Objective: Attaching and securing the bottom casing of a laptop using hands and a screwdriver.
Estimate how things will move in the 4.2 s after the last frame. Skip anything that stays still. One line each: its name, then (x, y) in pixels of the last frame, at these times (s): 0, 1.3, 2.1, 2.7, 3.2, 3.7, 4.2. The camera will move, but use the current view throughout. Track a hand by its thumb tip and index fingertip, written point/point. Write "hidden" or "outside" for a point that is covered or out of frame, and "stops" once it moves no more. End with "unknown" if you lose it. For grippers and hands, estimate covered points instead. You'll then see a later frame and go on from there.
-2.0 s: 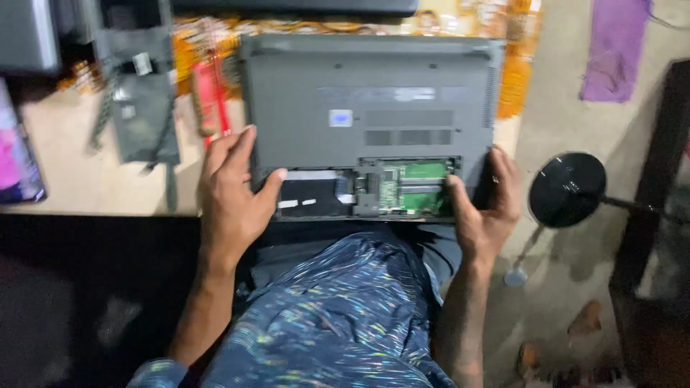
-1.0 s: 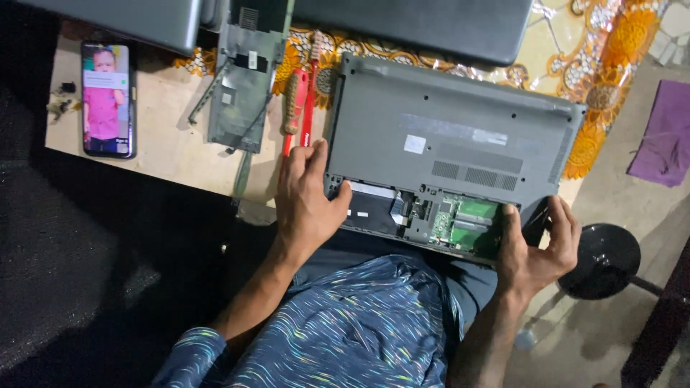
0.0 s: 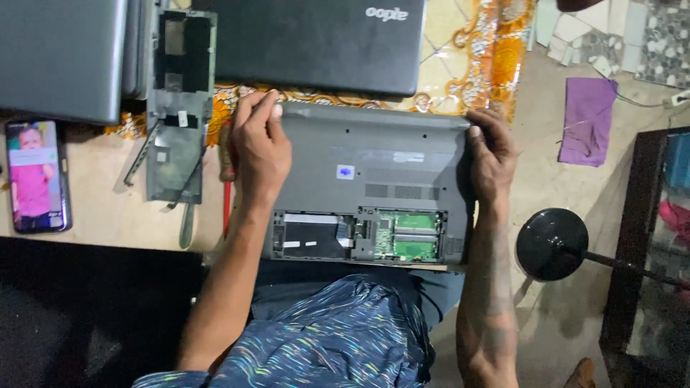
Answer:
left hand: (273, 111)/(276, 93) (351, 124)/(347, 104) (358, 122)/(345, 108) (278, 251)/(271, 217) (281, 248)/(271, 211) (279, 238)/(256, 207) (330, 273)/(335, 253)
right hand: (473, 128)/(471, 112) (472, 128)/(460, 117) (460, 121)/(474, 117) (461, 255)/(477, 231) (456, 253)/(474, 228) (459, 246)/(475, 233) (451, 255)/(477, 233)

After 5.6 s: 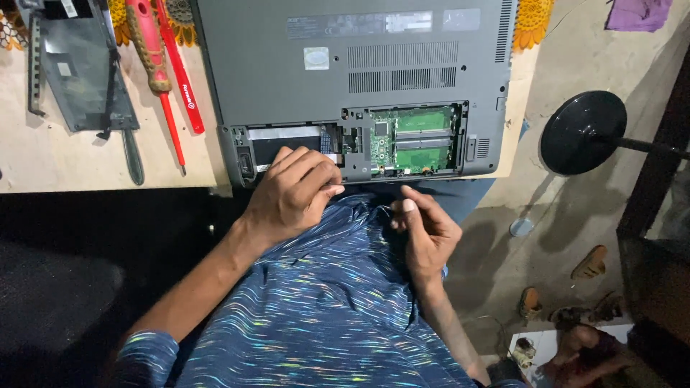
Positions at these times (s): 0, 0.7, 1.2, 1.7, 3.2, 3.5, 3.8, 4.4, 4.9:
left hand: (342, 185)/(337, 185) (342, 183)/(336, 185) (393, 155)/(388, 167) (394, 156)/(387, 169) (382, 176)/(378, 176) (388, 168)/(378, 173) (391, 164)/(378, 169) (394, 169)/(386, 171) (388, 169)/(381, 170)
right hand: (407, 202)/(404, 189) (407, 217)/(398, 179) (406, 223)/(397, 174) (405, 235)/(396, 173) (396, 230)/(395, 173) (397, 228)/(394, 169) (397, 229)/(396, 169) stops

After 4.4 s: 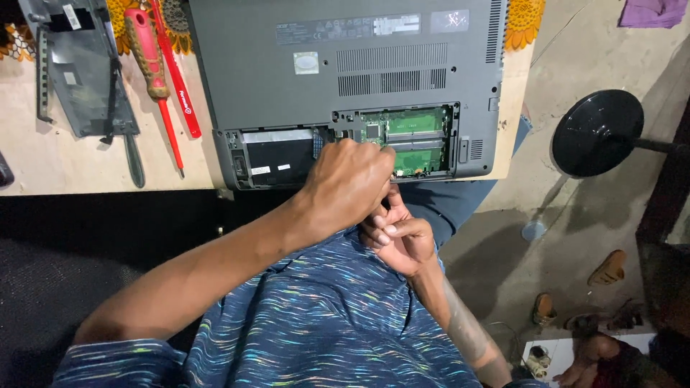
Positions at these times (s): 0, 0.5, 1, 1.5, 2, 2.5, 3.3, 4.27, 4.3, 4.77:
left hand: (384, 175)/(376, 177) (379, 175)/(373, 176) (383, 169)/(371, 180) (382, 172)/(372, 182) (384, 168)/(374, 175) (385, 174)/(384, 168) (377, 165)/(366, 166) (369, 185)/(359, 184) stops
right hand: (390, 234)/(388, 180) (388, 236)/(388, 180) (387, 236)/(389, 182) (391, 235)/(389, 182) (399, 234)/(390, 179) (399, 226)/(390, 182) (387, 196)/(388, 188) (406, 191)/(406, 185) (413, 190)/(414, 184) (470, 158)/(476, 147)

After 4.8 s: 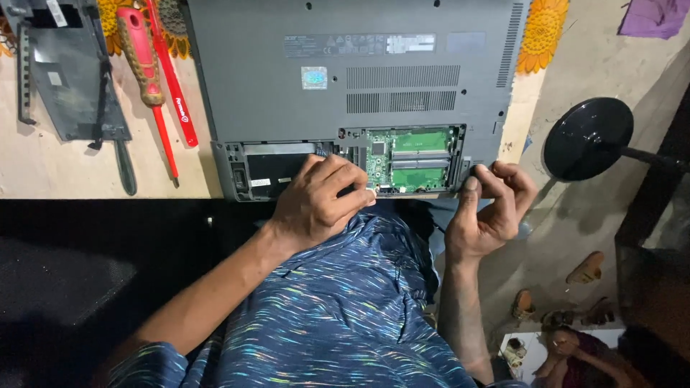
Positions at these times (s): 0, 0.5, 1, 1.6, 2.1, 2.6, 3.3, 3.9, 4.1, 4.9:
gray laptop with exposed drive and memory bays: (358, 88) (360, 88) (357, 88) (364, 90) (381, 95) (366, 100) (363, 99) (382, 130) (384, 124) (409, 71)
left hand: (370, 196)/(363, 198) (379, 182)/(381, 179) (516, 33)/outside (544, 11)/outside outside outside outside outside outside (108, 2)/outside
right hand: (474, 175)/(481, 164) (482, 174)/(507, 154) (460, 198)/(502, 176) (471, 196)/(502, 179) (507, 185)/(518, 150) (506, 161)/(517, 138) (514, 140)/(493, 152) (488, 172)/(501, 126) (483, 173)/(499, 134) (524, 150)/(583, 103)

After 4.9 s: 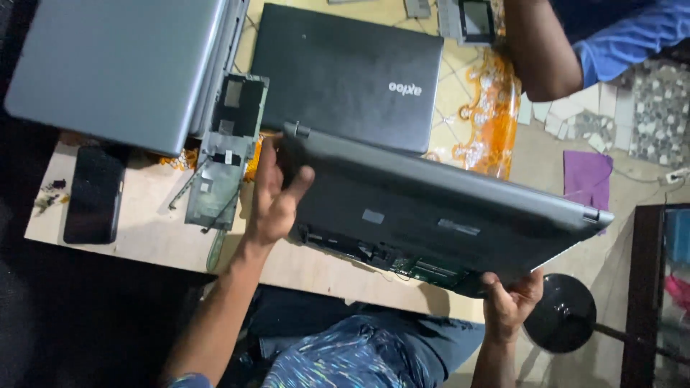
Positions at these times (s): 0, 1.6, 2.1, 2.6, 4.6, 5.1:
gray laptop with exposed drive and memory bays: (423, 216) (454, 272) (398, 243) (403, 235) (364, 259) (370, 262)
left hand: (311, 168)/(297, 132) (272, 250)/(287, 199) (253, 228)/(286, 200) (257, 219)/(284, 191) (299, 252)/(270, 220) (306, 264)/(287, 204)
right hand: (489, 275)/(518, 252) (617, 279)/(586, 271) unknown

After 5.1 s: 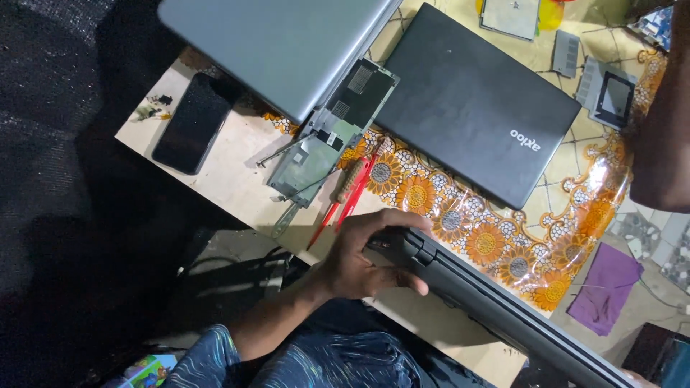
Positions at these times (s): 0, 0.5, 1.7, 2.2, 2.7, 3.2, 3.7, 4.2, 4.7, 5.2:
gray laptop with exposed drive and memory bays: (507, 323) (517, 289) (522, 313) (489, 318) (456, 285) (453, 260) (451, 253) (460, 256) (450, 255) (451, 257)
left hand: (423, 291)/(424, 225) (425, 245)/(415, 243) (482, 291)/(509, 314) (456, 337)/(470, 325) (378, 275)/(361, 231) (385, 267)/(370, 213) (387, 268)/(382, 208) (388, 266)/(379, 211) (362, 306)/(369, 236) (352, 291)/(358, 240)

